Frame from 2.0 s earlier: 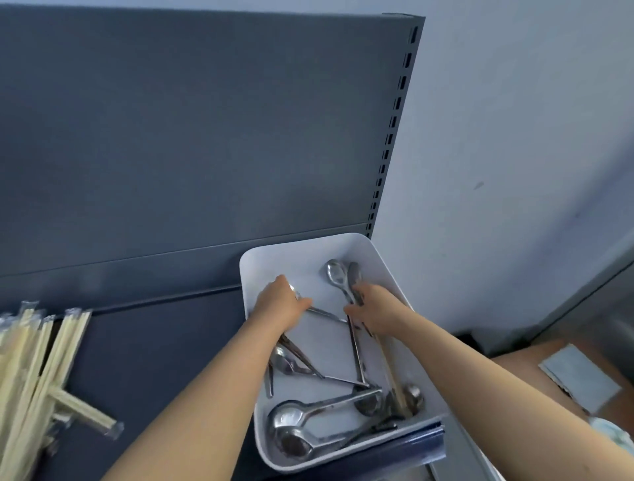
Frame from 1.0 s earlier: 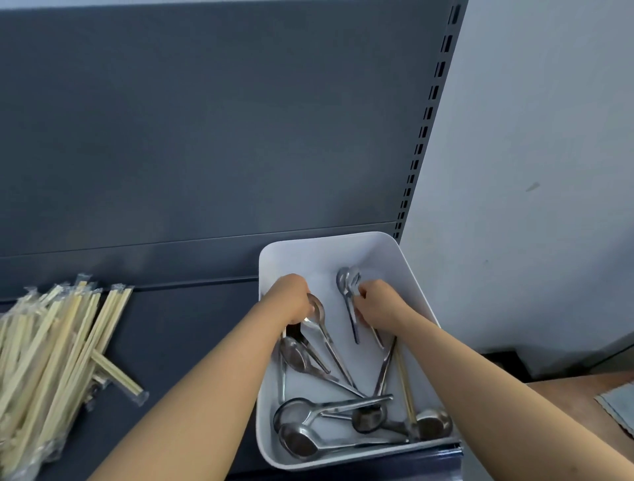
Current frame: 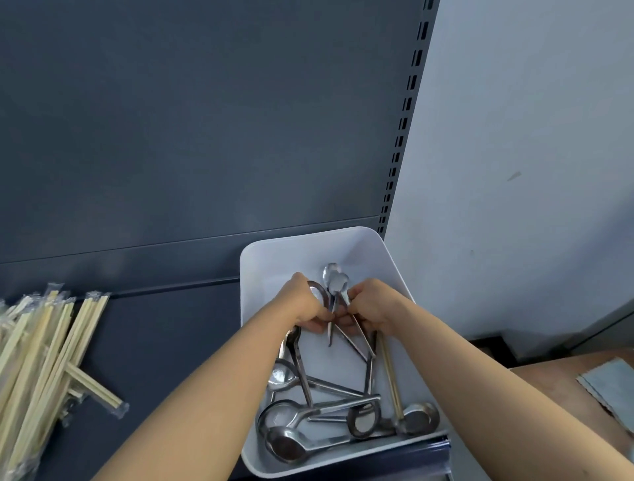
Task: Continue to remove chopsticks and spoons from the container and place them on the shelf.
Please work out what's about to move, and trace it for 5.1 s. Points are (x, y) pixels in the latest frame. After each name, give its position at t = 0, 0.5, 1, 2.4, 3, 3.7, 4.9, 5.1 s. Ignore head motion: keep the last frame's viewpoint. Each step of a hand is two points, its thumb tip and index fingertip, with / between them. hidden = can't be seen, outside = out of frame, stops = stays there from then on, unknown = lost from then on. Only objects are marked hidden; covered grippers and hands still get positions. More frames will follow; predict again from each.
metal spoon: (335, 322) (325, 325) (282, 309) outside outside outside hidden hidden
small bunch of metal spoons: (340, 295) (345, 310) (331, 306) outside outside outside hidden hidden
left hand: (341, 322)/(317, 300) (306, 312)/(304, 301) (269, 272)/(273, 272) outside outside outside outside outside
right hand: (351, 312)/(343, 313) (324, 306)/(340, 311) (322, 318)/(330, 321) outside outside outside outside outside

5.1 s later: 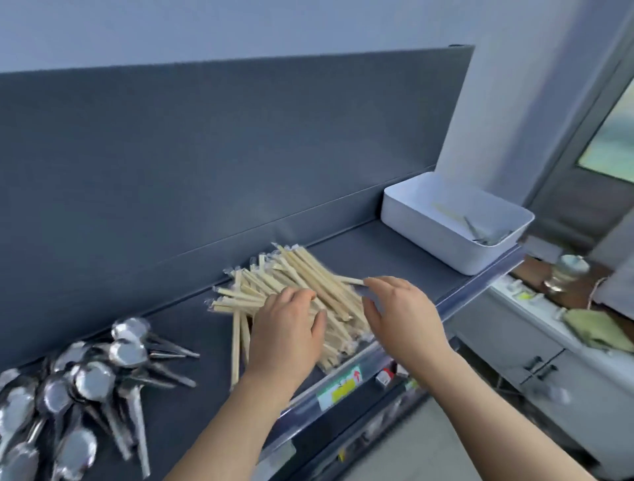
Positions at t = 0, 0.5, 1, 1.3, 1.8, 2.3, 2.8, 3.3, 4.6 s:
small bunch of metal spoons: hidden hidden (472, 246) (465, 250) (445, 242) (439, 241) (445, 216) (442, 210) (373, 273)
pair of metal spoons: hidden hidden (484, 236) (484, 236) (484, 236) (484, 239) (487, 238) (479, 241) (394, 229)
left hand: (324, 305)/(316, 289) (474, 243)/(465, 237) (484, 232)/(472, 223) (479, 249)/(463, 237) (451, 234)/(449, 233) (445, 243)/(442, 237) (451, 211)/(443, 217) (446, 204)/(440, 210) (365, 258)/(371, 272)
right hand: (370, 302)/(369, 301) (528, 237)/(517, 224) (496, 223)/(488, 218) (483, 228)/(469, 221) (482, 224)/(458, 223) (481, 238)/(472, 239) (487, 243)/(477, 243) (487, 252)/(481, 251) (379, 210)/(387, 216)

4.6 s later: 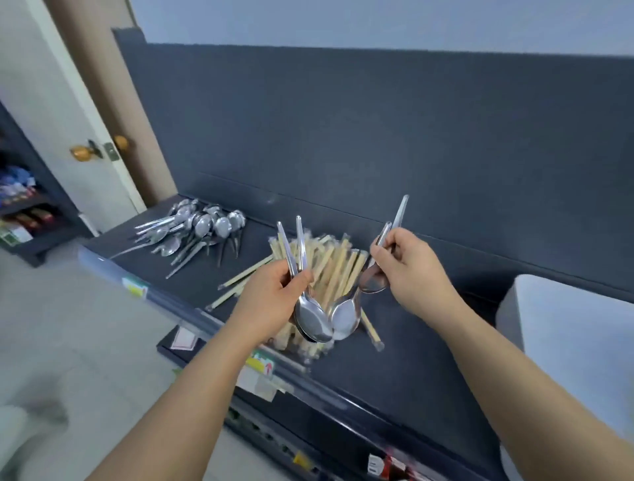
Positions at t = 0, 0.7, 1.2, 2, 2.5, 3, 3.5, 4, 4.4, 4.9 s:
small bunch of metal spoons: (303, 288) (152, 234) (186, 213) (191, 221) (191, 221) hidden hidden hidden hidden hidden
pair of metal spoons: (369, 276) (192, 224) (206, 218) (196, 236) hidden hidden hidden hidden hidden hidden
left hand: (308, 270)/(308, 288) (154, 223)/(147, 236) (191, 206)/(183, 214) (188, 211)/(191, 210) (204, 225)/(216, 223) (326, 339)/(342, 335) (558, 376)/(562, 369) (595, 375)/(594, 370) (579, 354)/(582, 349) (577, 348)/(579, 342)
right hand: (376, 247)/(382, 260) (204, 209)/(204, 215) (214, 205)/(217, 204) (203, 221)/(213, 222) (221, 243)/(233, 247) (354, 393)/(368, 404) outside (610, 422)/outside outside/(574, 466) (631, 425)/(632, 440)

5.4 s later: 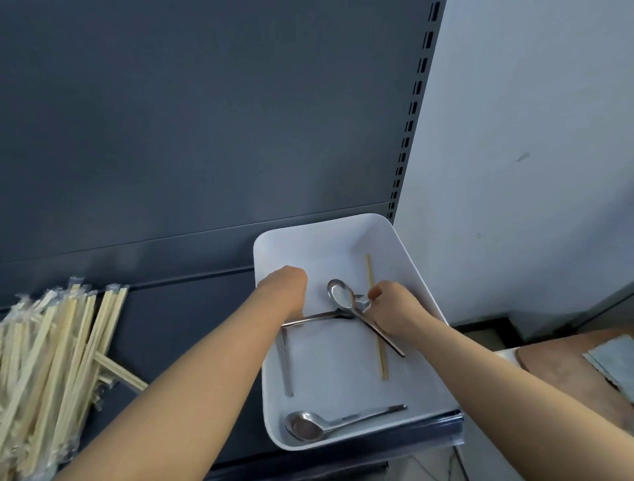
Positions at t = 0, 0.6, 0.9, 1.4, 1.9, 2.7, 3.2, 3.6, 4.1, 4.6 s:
handful of metal spoons: (287, 332) (327, 338) (331, 339) (338, 335) (332, 318) (321, 309) (291, 287) (278, 301) (271, 298) (99, 354)
metal spoon: (335, 423) (335, 423) (335, 423) (335, 423) (335, 423) (335, 423) (335, 423) (329, 401) (324, 282) (167, 324)
wrapped pair of wooden chopsticks: (377, 317) (377, 317) (377, 317) (377, 317) (377, 317) (350, 317) (360, 369) (357, 378) (367, 313) (192, 315)
left hand: (295, 316)/(294, 301) (330, 299)/(316, 299) (330, 311)/(312, 303) (331, 312)/(329, 309) (331, 303)/(331, 300) (339, 304)/(323, 297) (304, 269)/(300, 274) (292, 278)/(290, 281) (279, 274)/(280, 278) (130, 308)/(134, 314)
right hand: (366, 304)/(372, 300) (367, 305)/(367, 305) (369, 308)/(375, 310) (362, 321)/(361, 319) (352, 317)/(350, 310) (342, 310)/(361, 309) (356, 374)/(350, 358) (342, 408)/(346, 373) (319, 295)/(333, 304) (163, 319)/(172, 330)

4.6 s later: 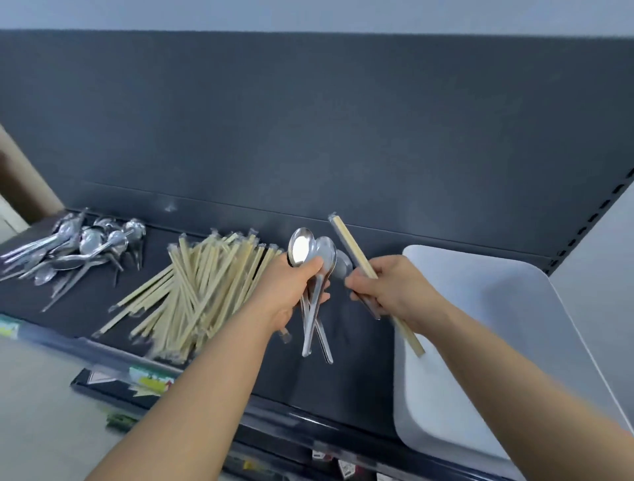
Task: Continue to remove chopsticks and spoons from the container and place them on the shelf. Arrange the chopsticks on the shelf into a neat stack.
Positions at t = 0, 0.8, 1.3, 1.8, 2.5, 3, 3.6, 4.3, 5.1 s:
handful of metal spoons: (313, 283) (142, 267) (90, 225) (52, 226) (31, 242) (25, 240) hidden hidden hidden
metal spoon: (355, 283) (198, 255) (129, 243) (105, 239) hidden hidden hidden hidden hidden
wrapped pair of wooden chopsticks: (376, 284) (137, 247) hidden hidden hidden hidden hidden hidden hidden
pile of wrapped chopsticks: (203, 293) (203, 293) (203, 293) (203, 293) (203, 293) (203, 293) (206, 296) (213, 293) (218, 289)
left hand: (321, 262)/(323, 267) (171, 254)/(164, 255) (121, 215)/(118, 221) (82, 213)/(84, 219) (82, 225)/(84, 217) (99, 217)/(107, 214) (200, 275)/(193, 272) (219, 280)/(217, 281) (207, 284)/(212, 281)
right hand: (347, 279)/(352, 290) (219, 270)/(230, 262) (117, 239)/(122, 242) (94, 236)/(113, 232) (97, 238)/(111, 237) (122, 231)/(143, 223) (228, 285)/(241, 294) (215, 286)/(259, 282) (229, 293)/(239, 271)

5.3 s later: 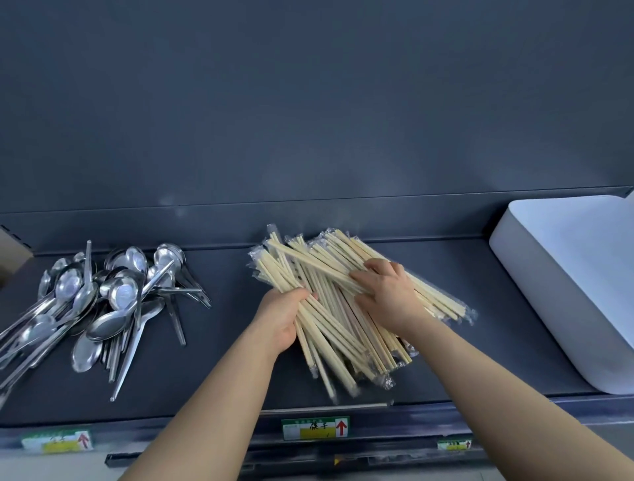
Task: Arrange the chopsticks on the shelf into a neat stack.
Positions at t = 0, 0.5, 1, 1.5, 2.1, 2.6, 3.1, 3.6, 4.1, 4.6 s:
pile of wrapped chopsticks: (359, 298) (375, 292) (375, 292) (375, 292) (375, 292) (372, 298) (369, 297) (373, 292) (366, 292) (367, 294)
bundle of wrapped chopsticks: (307, 319) (301, 300) (326, 312) (313, 310) (285, 287) (279, 318) (286, 333) (296, 328) (272, 331) (278, 333)
left hand: (310, 295)/(314, 288) (299, 279)/(303, 278) (250, 252)/(255, 242) (285, 244)/(287, 241) (237, 240)/(249, 247) (263, 272)/(272, 284) (284, 286)/(290, 294) (298, 287)/(304, 291) (277, 299)/(277, 294) (279, 302)/(280, 298)
right hand: (356, 292)/(349, 268) (317, 336)/(311, 321) (323, 329)/(330, 339) (312, 314)/(304, 324) (323, 291)/(327, 298) (326, 304)/(326, 309) (336, 307)/(343, 305) (328, 306)/(348, 312) (310, 324)/(329, 321) (325, 314)/(336, 318)

